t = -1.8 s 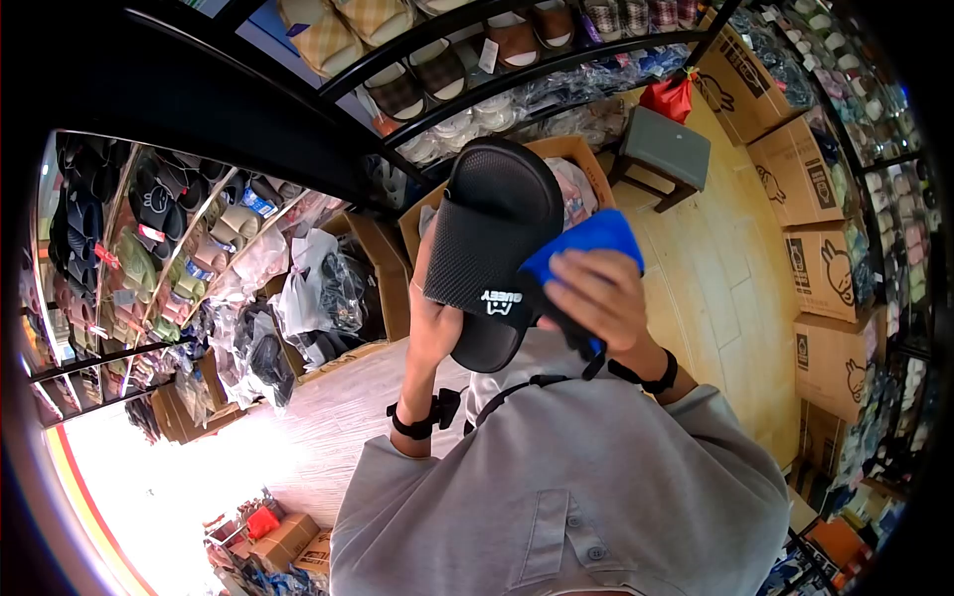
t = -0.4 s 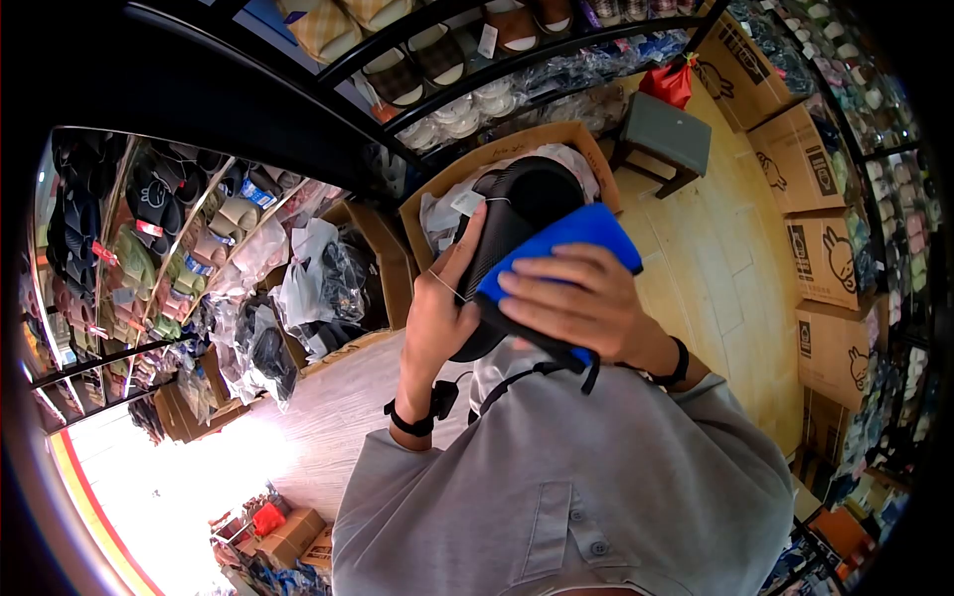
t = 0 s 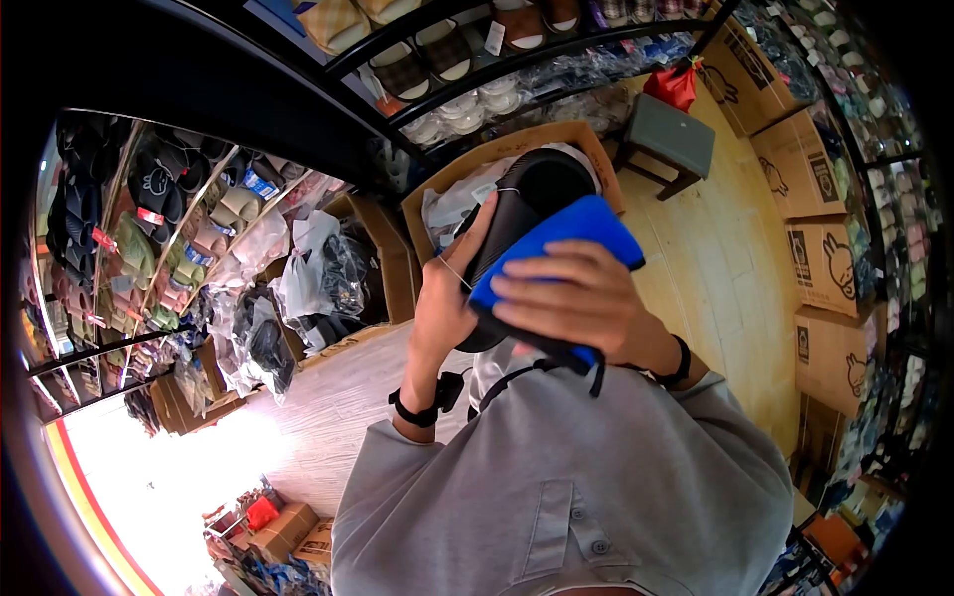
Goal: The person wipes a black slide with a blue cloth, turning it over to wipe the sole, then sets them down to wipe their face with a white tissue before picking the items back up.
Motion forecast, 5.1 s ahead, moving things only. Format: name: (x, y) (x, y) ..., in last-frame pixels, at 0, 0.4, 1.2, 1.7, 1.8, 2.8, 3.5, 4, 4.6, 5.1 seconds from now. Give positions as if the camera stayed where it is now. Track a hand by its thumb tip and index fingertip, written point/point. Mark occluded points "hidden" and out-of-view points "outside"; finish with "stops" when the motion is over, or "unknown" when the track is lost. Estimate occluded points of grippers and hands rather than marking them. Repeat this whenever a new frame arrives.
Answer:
black slides with white logo, tied together: (514, 226) (501, 230) (493, 236) (473, 231) (476, 225) (514, 225) (496, 233) (534, 257) (541, 257) (490, 233)
blue cleaning cloth: (560, 273) (567, 274) (597, 263) (560, 251) (540, 285) (543, 319) (567, 274) (616, 179) (621, 177) (583, 249)
left hand: (477, 275)/(491, 192) (463, 261)/(466, 189) (451, 252)/(459, 219) (425, 241)/(441, 220) (435, 242)/(437, 215) (480, 235)/(480, 210) (461, 247)/(461, 211) (479, 281)/(492, 198) (491, 282)/(517, 205) (459, 255)/(464, 211)
right hand: (522, 335)/(504, 296) (526, 339)/(517, 310) (547, 315)/(541, 285) (518, 309)/(498, 280) (515, 339)/(484, 328) (520, 377)/(490, 369) (537, 330)/(518, 315) (585, 166)/(590, 121) (587, 174)/(577, 134) (540, 324)/(532, 297)

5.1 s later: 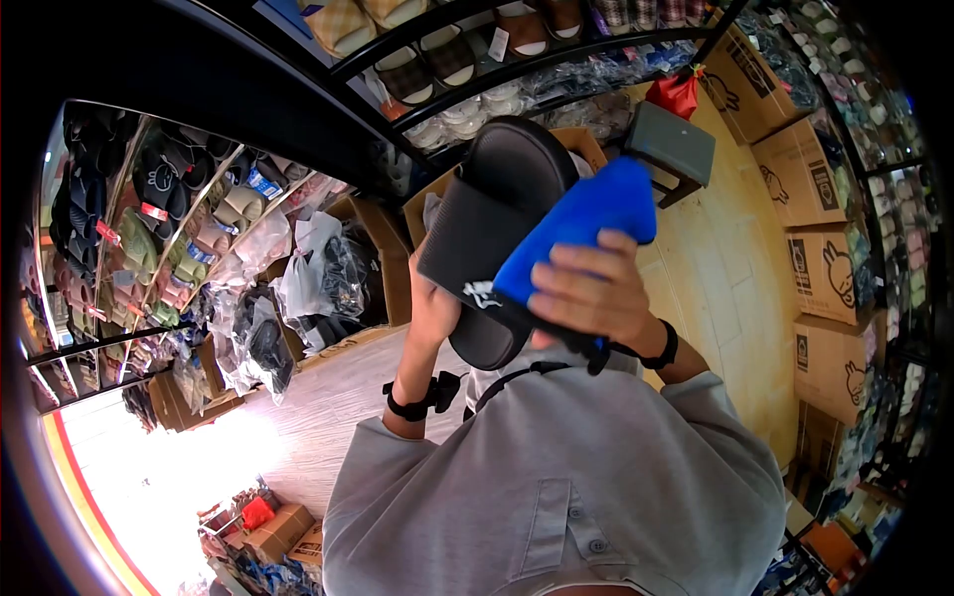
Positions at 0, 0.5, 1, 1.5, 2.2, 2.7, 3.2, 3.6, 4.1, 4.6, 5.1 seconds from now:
black slides with white logo, tied together: (489, 235) (489, 238) (495, 234) (488, 238) (464, 235) (433, 240) (422, 220) (390, 226) (367, 209) (354, 225) (339, 237)
blue cleaning cloth: (578, 250) (583, 247) (576, 269) (571, 279) (503, 308) (434, 328) (395, 283) (393, 242) (377, 256) (355, 309) (348, 339)
left hand: (458, 256)/(464, 213) (464, 256)/(477, 219) (463, 247)/(464, 208) (449, 247)/(460, 217) (426, 254)/(450, 238) (402, 257)/(409, 235) (382, 237)/(390, 220) (359, 222)/(367, 205) (338, 209)/(352, 200) (323, 228)/(337, 215) (315, 254)/(332, 236)
right hand: (535, 323)/(527, 295) (532, 311)/(531, 267) (526, 323)/(520, 300) (531, 329)/(515, 316) (488, 367)/(457, 366) (416, 384)/(382, 374) (377, 334)/(352, 320) (373, 286)/(358, 251) (363, 308)/(338, 283) (350, 362)/(325, 352) (348, 384)/(325, 387)

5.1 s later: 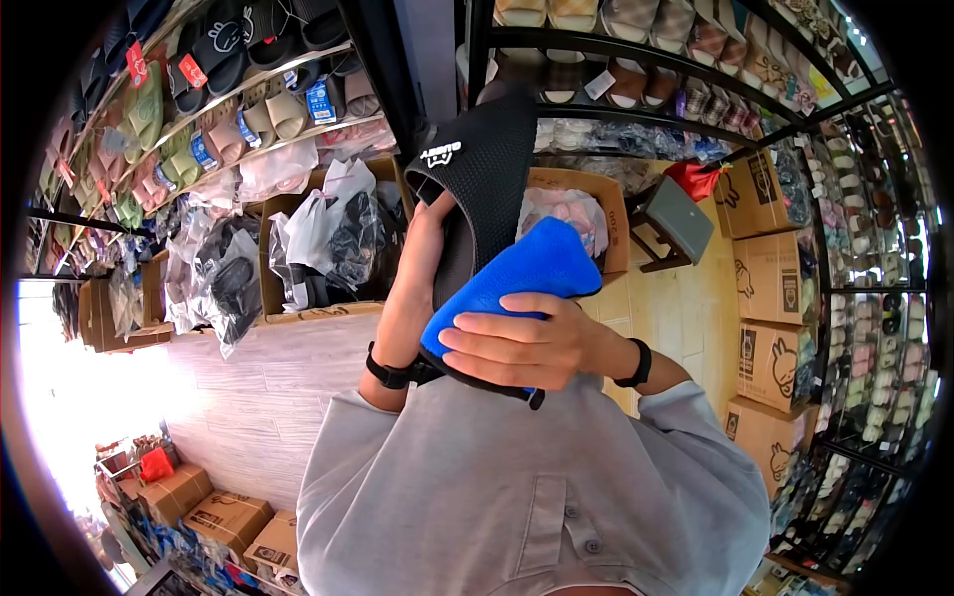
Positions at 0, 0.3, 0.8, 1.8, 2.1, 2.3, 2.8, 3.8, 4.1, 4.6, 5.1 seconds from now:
black slides with white logo, tied together: (484, 191) (472, 197) (453, 188) (458, 199) (480, 204) (480, 204) (499, 212) (526, 198) (507, 208) (493, 212) (487, 221)
blue cleaning cloth: (513, 302) (545, 251) (558, 265) (540, 270) (563, 235) (539, 278) (558, 273) (571, 243) (581, 226) (576, 227) (590, 221)
left hand: (451, 196)/(467, 186) (448, 189)/(456, 175) (411, 194)/(429, 166) (425, 191)/(441, 179) (443, 207)/(452, 189) (437, 210)/(444, 184) (459, 223)/(463, 190) (503, 211)/(502, 135) (481, 219)/(488, 141) (469, 210)/(465, 157) (447, 215)/(447, 188)
right hand: (484, 355)/(458, 354) (502, 294)/(500, 257) (513, 293)/(502, 269) (512, 306)/(513, 279) (535, 233)/(559, 192) (508, 321)/(492, 305) (512, 324)/(514, 294) (526, 276)/(528, 236) (539, 243)/(546, 199) (524, 256)/(539, 213) (554, 231)/(577, 191)

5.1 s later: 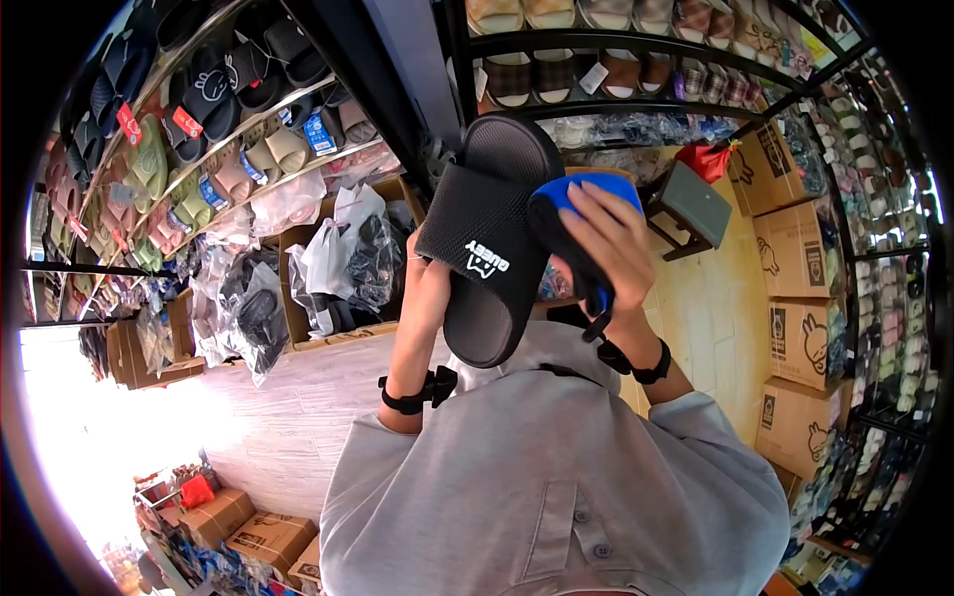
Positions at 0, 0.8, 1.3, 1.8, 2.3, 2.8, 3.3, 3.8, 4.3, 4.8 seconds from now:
black slides with white logo, tied together: (489, 238) (509, 234) (519, 234) (506, 226) (492, 224) (506, 237) (503, 236) (512, 217) (517, 233) (521, 241)
blue cleaning cloth: (581, 234) (568, 286) (555, 321) (550, 320) (544, 334) (605, 224) (586, 239) (564, 272) (588, 267) (587, 306)
left hand: (448, 237)/(446, 210) (476, 225)/(485, 204) (490, 230)/(505, 217) (480, 227)/(519, 216) (478, 230)/(500, 205) (478, 229)/(489, 208) (476, 236)/(475, 202) (489, 222)/(469, 156) (500, 238)/(484, 170) (491, 246)/(484, 214)
right hand: (546, 248)/(563, 205) (545, 335)/(521, 322) (530, 380)/(505, 370) (516, 372)/(500, 347) (519, 381)/(493, 371) (578, 231)/(588, 188) (547, 266)/(548, 229) (524, 311)/(516, 281) (549, 308)/(536, 285) (548, 353)/(532, 344)

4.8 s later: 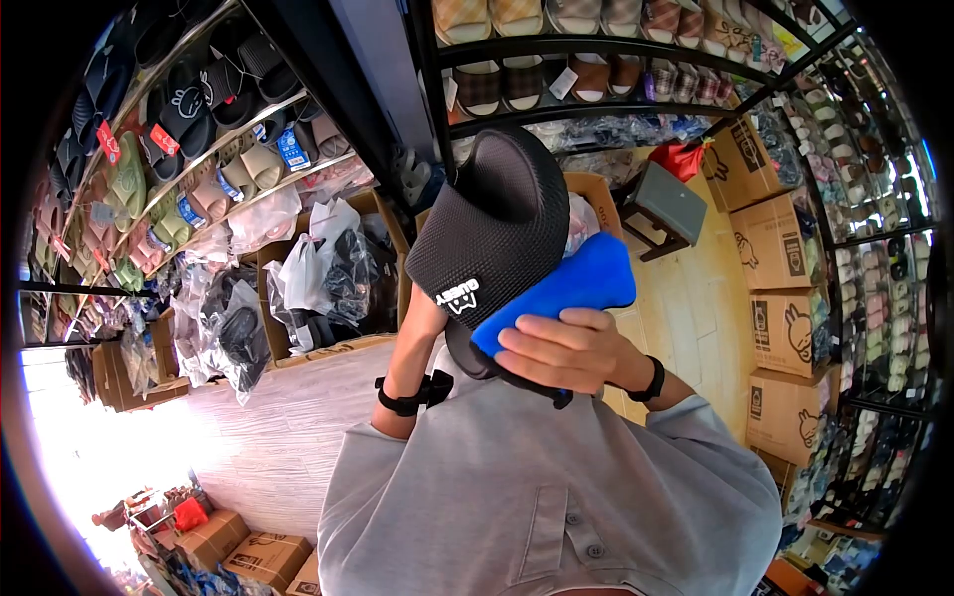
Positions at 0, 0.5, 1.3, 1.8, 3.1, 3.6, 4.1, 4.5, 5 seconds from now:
black slides with white logo, tied together: (492, 249) (534, 259) (492, 213) (466, 225) (576, 214) (616, 212) (605, 222) (593, 215) (646, 196)
blue cleaning cloth: (558, 310) (623, 224) (561, 278) (557, 245) (687, 193) (710, 172) (715, 170) (704, 190) (713, 184)
left hand: (462, 255)/(454, 223) (519, 271)/(519, 193) (456, 222)/(451, 187) (443, 224)/(453, 203) (549, 209)/(547, 190) (596, 213)/(589, 189) (582, 230)/(558, 210) (577, 221)/(555, 210) (632, 204)/(618, 143)
right hand: (521, 358)/(503, 350) (601, 212)/(626, 173) (520, 336)/(520, 300) (507, 291)/(514, 253) (652, 214)/(672, 171) (686, 196)/(696, 159) (694, 195)/(699, 157) (689, 231)/(695, 197) (697, 219)/(701, 183)

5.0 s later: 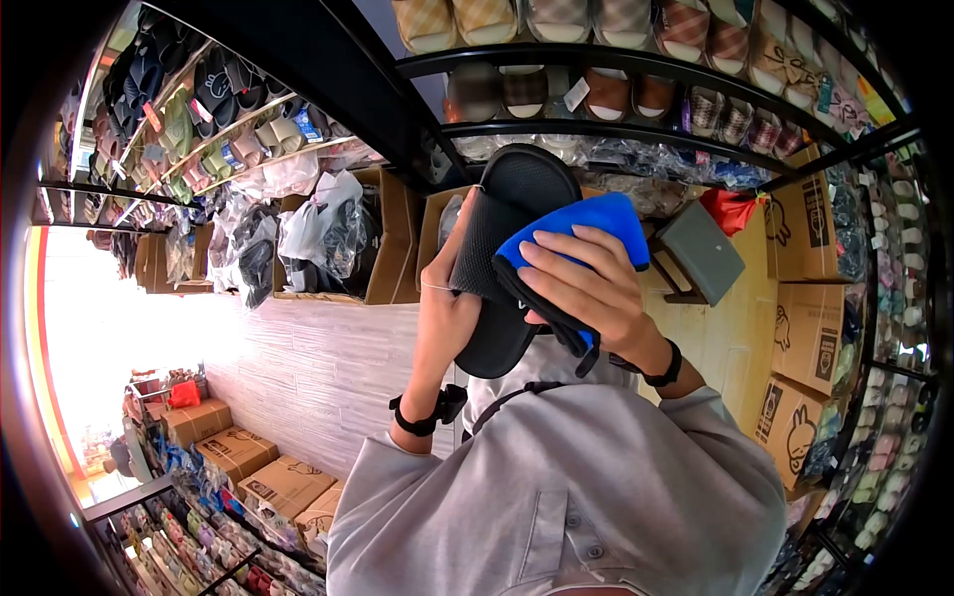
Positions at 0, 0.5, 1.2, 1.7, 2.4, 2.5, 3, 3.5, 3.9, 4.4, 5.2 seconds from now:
black slides with white logo, tied together: (499, 256) (473, 258) (469, 260) (475, 261) (471, 296) (474, 292) (470, 293) (465, 291) (467, 286) (482, 288) (421, 286)
blue cleaning cloth: (572, 265) (543, 296) (532, 338) (546, 293) (591, 273) (580, 284) (577, 293) (567, 291) (567, 298) (566, 300) (552, 301)
left hand: (477, 262)/(475, 192) (442, 266)/(446, 239) (449, 274)/(466, 250) (451, 263)/(479, 248) (444, 290)/(456, 270) (446, 285)/(451, 262) (428, 320)/(405, 242) (439, 319)/(403, 234) (454, 313)/(407, 230) (453, 303)/(439, 235) (430, 269)/(454, 244)
right hand: (532, 303)/(530, 264) (521, 349)/(500, 340) (521, 399)/(497, 398) (507, 350)/(496, 327) (572, 259)/(580, 218) (562, 276)/(566, 235) (555, 292)/(562, 246) (544, 288)/(551, 243) (542, 296)/(552, 251) (539, 306)/(551, 260) (535, 308)/(537, 271)

